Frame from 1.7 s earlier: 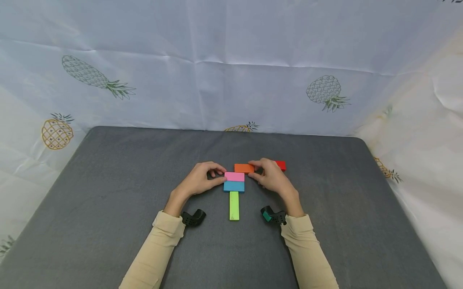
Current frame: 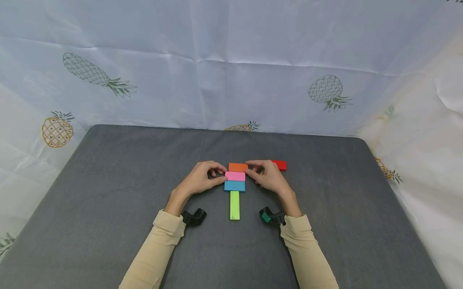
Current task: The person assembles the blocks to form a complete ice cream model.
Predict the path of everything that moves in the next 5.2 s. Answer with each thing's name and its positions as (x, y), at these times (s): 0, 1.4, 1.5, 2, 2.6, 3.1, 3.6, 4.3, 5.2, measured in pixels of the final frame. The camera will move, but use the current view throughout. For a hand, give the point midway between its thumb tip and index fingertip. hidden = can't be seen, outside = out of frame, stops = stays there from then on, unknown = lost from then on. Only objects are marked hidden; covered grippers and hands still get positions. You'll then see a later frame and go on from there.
left hand: (226, 178) (225, 177) (225, 177) (226, 167) (227, 168) stops
right hand: (245, 169) (241, 168) (241, 168) (241, 168) (241, 168) (241, 170) (242, 171) (258, 164) (279, 164)

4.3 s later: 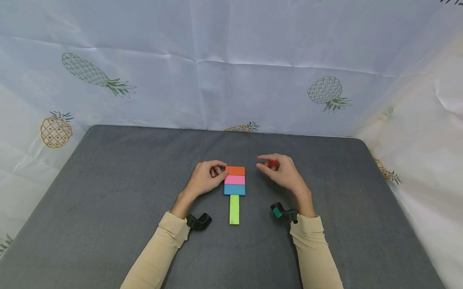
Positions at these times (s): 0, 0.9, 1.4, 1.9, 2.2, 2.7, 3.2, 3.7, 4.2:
red block: (273, 164) (273, 164) (276, 165) (276, 165) (276, 165) (275, 163) (273, 162) (265, 160) (258, 161)
right hand: (258, 165) (279, 165) (280, 166) (282, 168) (282, 168) (281, 166) (277, 164) (270, 163) (262, 163)

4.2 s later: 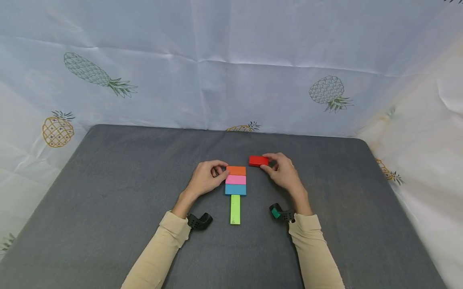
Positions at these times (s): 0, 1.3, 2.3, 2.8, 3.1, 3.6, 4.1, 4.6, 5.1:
red block: (259, 161) (250, 162) (245, 162) (245, 162) (243, 162) (240, 162) stops
right hand: (263, 163) (253, 164) (250, 163) (252, 164) (250, 163) (247, 163) stops

